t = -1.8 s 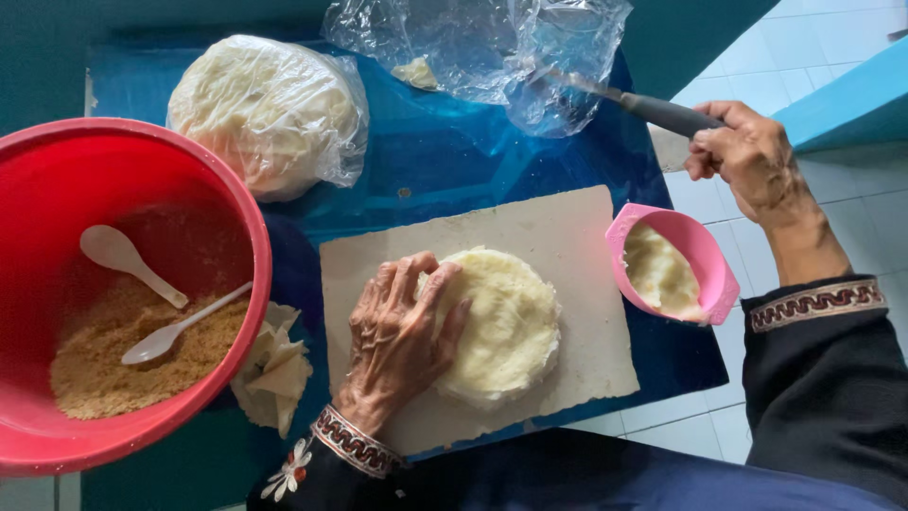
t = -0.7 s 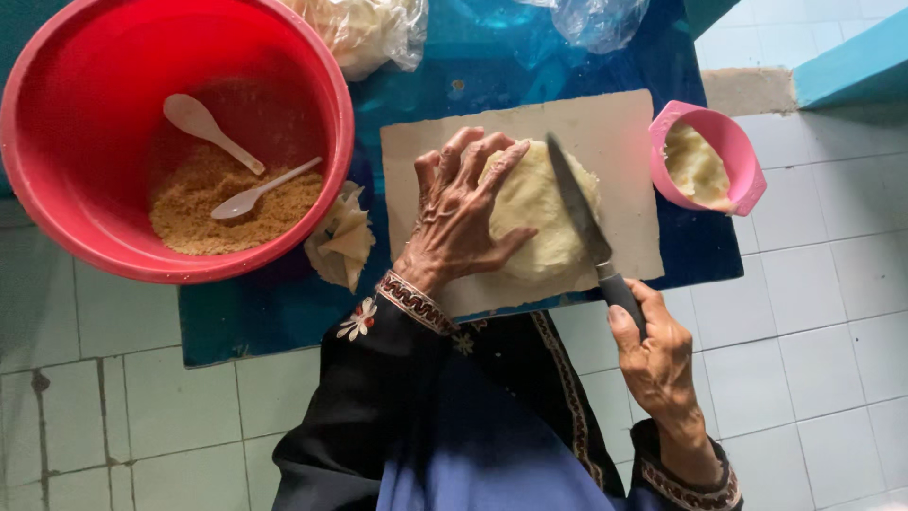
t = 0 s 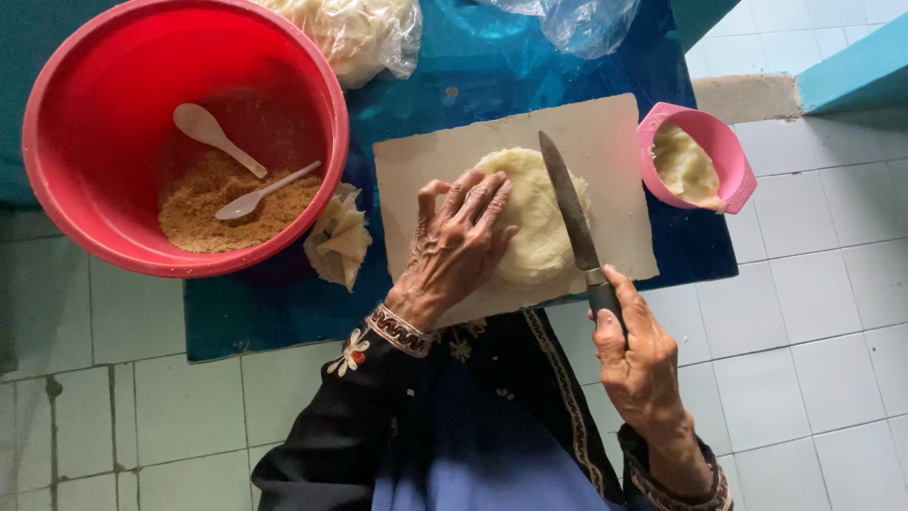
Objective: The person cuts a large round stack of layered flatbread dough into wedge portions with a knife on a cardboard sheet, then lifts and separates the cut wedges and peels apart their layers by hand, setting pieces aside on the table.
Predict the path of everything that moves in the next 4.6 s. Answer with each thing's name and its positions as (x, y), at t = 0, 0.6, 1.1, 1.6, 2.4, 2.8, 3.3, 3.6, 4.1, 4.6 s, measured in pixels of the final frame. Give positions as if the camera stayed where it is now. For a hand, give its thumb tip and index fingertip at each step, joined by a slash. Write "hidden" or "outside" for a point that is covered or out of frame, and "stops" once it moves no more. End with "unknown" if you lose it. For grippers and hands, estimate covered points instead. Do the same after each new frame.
kitchen knife with dark handle: (582, 244) (565, 243) (551, 241) (537, 251) (512, 256) (526, 252) (538, 257) (537, 250) (546, 260) (537, 248)
left hand: (512, 228)/(509, 182) (527, 239)/(517, 174) (513, 235)/(477, 148) (494, 257)/(469, 171) (487, 258)/(470, 183) (500, 257)/(484, 181) (513, 255)/(491, 179) (515, 254)/(493, 181) (522, 259)/(496, 181) (521, 250)/(488, 172)
right hand: (604, 315)/(614, 270) (579, 303)/(585, 247) (556, 303)/(566, 243) (545, 315)/(554, 254) (523, 323)/(528, 262) (537, 316)/(540, 255) (552, 324)/(550, 262) (553, 325)/(552, 263) (565, 335)/(566, 272) (551, 317)/(552, 255)

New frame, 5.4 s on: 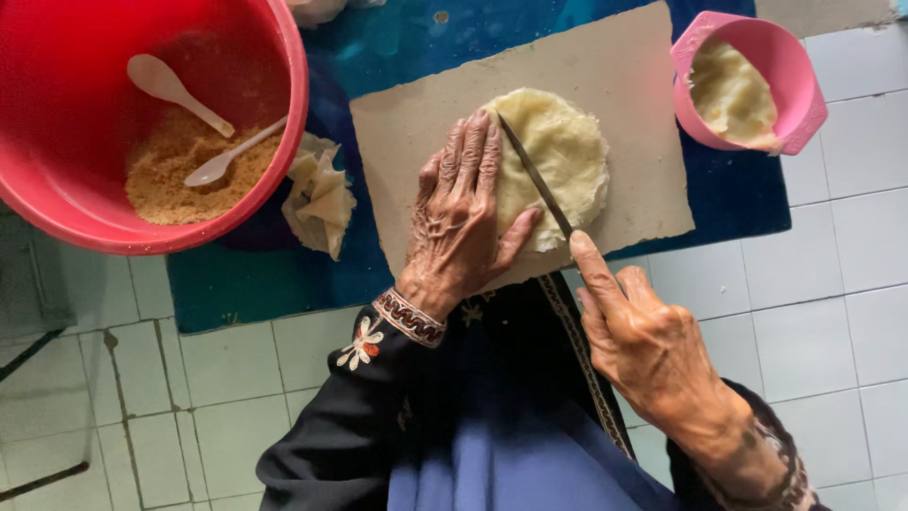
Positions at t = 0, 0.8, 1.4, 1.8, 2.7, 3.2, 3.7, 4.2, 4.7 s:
kitchen knife with dark handle: (562, 223) (562, 225) (557, 237) (564, 244) (588, 282) (578, 273) (596, 300) (610, 321) (604, 315)
left hand: (534, 211)/(488, 124) (530, 208)/(490, 117) (537, 233)/(525, 185) (541, 234)/(526, 183) (540, 224)/(524, 175) (534, 223)/(522, 178) stops
right hand: (581, 298)/(578, 232) (578, 301)/(576, 241) (571, 305)/(569, 249) (579, 316)/(578, 262) (597, 342)/(595, 288) (596, 345)/(598, 291) (612, 365)/(611, 314) (623, 381)/(623, 331) (621, 381)/(619, 331)

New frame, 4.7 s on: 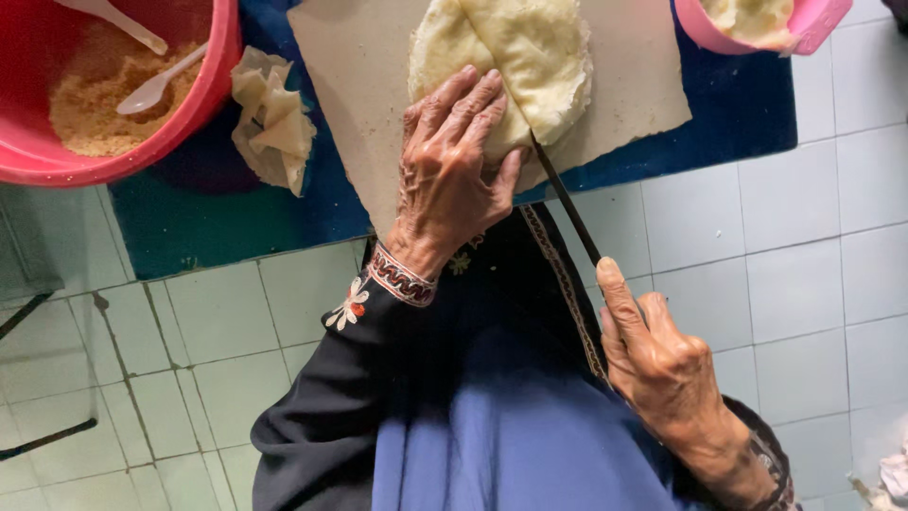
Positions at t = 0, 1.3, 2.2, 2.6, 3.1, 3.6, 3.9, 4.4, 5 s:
kitchen knife with dark handle: (592, 250) (553, 127) (552, 139) (559, 155) (548, 151) (545, 136) (559, 143) (579, 140) (555, 123)
left hand: (511, 153)/(502, 92) (477, 76)/(450, 9) (476, 78)/(452, 11) (479, 77)/(451, 11) (479, 83)/(455, 11) (474, 53)/outside (464, 39)/(438, 17) (460, 33)/outside (456, 36)/outside
right hand: (608, 317)/(607, 265) (569, 198)/(569, 123) (568, 216)/(558, 141) (575, 233)/(566, 162) (564, 231)/(556, 162) (561, 208)/(560, 132) (572, 207)/(573, 126) (598, 213)/(601, 129) (576, 195)/(577, 109)

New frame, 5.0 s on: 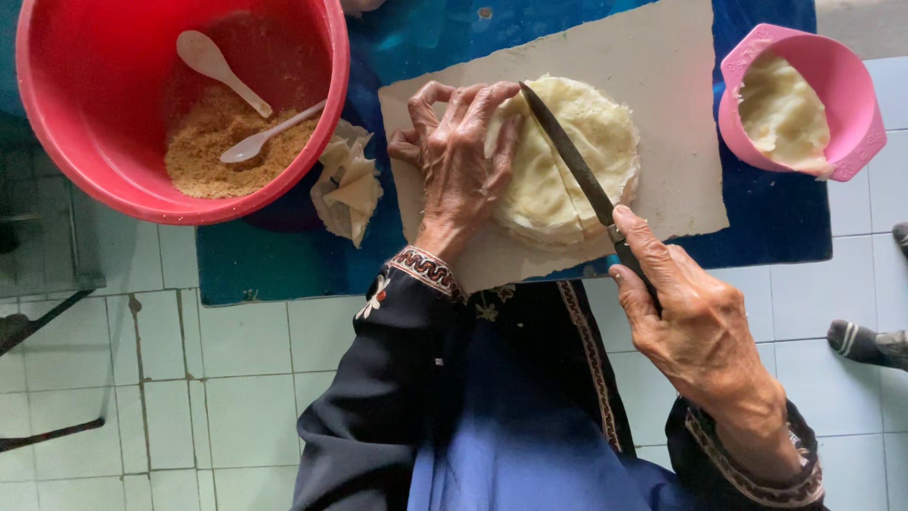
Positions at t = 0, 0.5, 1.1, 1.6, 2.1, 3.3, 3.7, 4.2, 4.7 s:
kitchen knife with dark handle: (603, 210) (579, 193) (580, 191) (596, 218) (594, 230) (609, 270) (600, 273) (599, 292) (594, 284)
left hand: (518, 122)/(513, 89) (522, 121)/(519, 99) (531, 137)/(512, 73) (545, 186)/(533, 133) (549, 192)/(533, 134) (564, 210)/(534, 131) (562, 218)/(532, 137) stops
right hand: (616, 276)/(625, 202) (588, 264)/(587, 193) (592, 266)/(591, 197) (607, 299)/(608, 225) (605, 307)/(604, 237) (622, 349)/(622, 288) (609, 349)/(611, 293) (604, 347)/(607, 295) (600, 352)/(607, 300)

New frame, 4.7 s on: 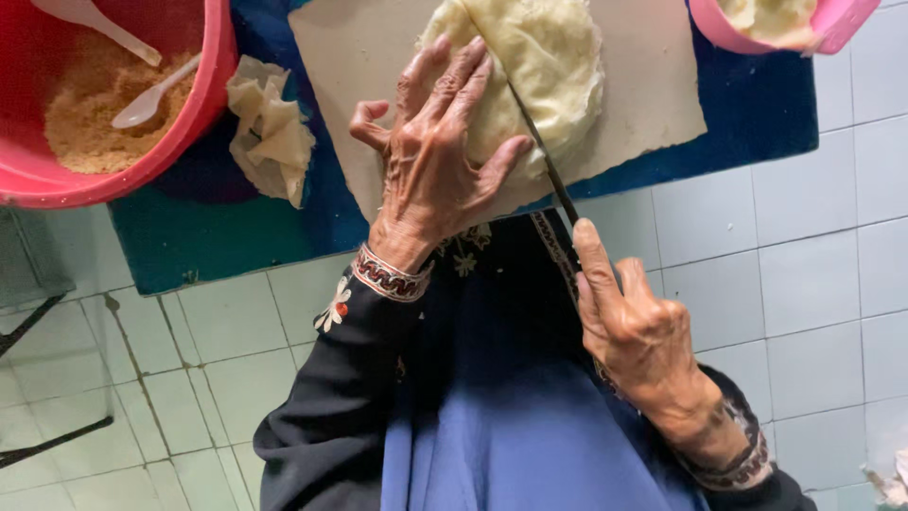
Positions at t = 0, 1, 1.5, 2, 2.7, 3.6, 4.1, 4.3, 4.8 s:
kitchen knife with dark handle: (570, 213) (555, 176) (568, 173) (592, 223) (589, 223) (585, 238) (604, 268) (617, 287) (622, 275)
left hand: (523, 142)/(485, 53) (521, 145)/(482, 56) (524, 144)/(460, 25) (524, 149)/(464, 31) (519, 151)/(460, 36) (522, 145)/(461, 31) (523, 140)/(463, 22) (520, 142)/(462, 25) (503, 155)/(451, 38)
right hand: (584, 283)/(585, 227) (573, 248)/(565, 188) (592, 252)/(582, 187) (600, 289)/(604, 232) (604, 301)/(610, 230) (602, 308)/(597, 254) (626, 338)/(619, 285) (634, 357)/(634, 304) (640, 337)/(642, 282)

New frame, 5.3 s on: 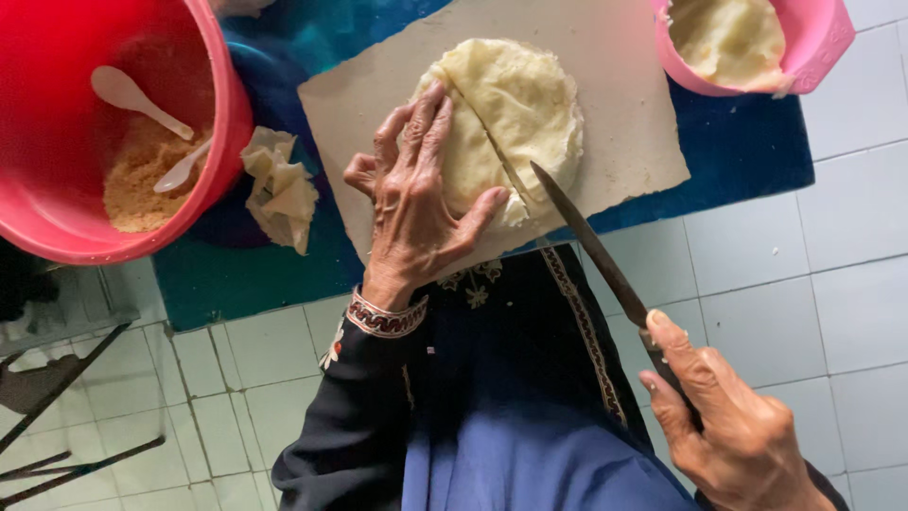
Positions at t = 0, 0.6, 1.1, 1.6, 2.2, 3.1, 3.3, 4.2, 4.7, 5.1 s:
kitchen knife with dark handle: (634, 308) (558, 174) (546, 160) (526, 141) (551, 188) (597, 286) (579, 256) (579, 305) (604, 298) (679, 304)
left hand: (503, 200)/(446, 95) (515, 196)/(452, 85) (516, 195)/(455, 87) (519, 191)/(457, 87) (519, 192)/(455, 87) (518, 190)/(459, 82) (518, 188)/(456, 81) (487, 190)/(438, 91) (487, 191)/(438, 93) (450, 138)/(390, 74)
right hand: (645, 376)/(657, 313) (580, 239)/(572, 169) (577, 236)/(558, 162) (561, 227)/(539, 151) (580, 269)/(568, 195) (608, 349)/(601, 288) (600, 336)/(594, 278) (620, 382)/(598, 325) (638, 372)/(619, 309) (680, 359)/(702, 295)

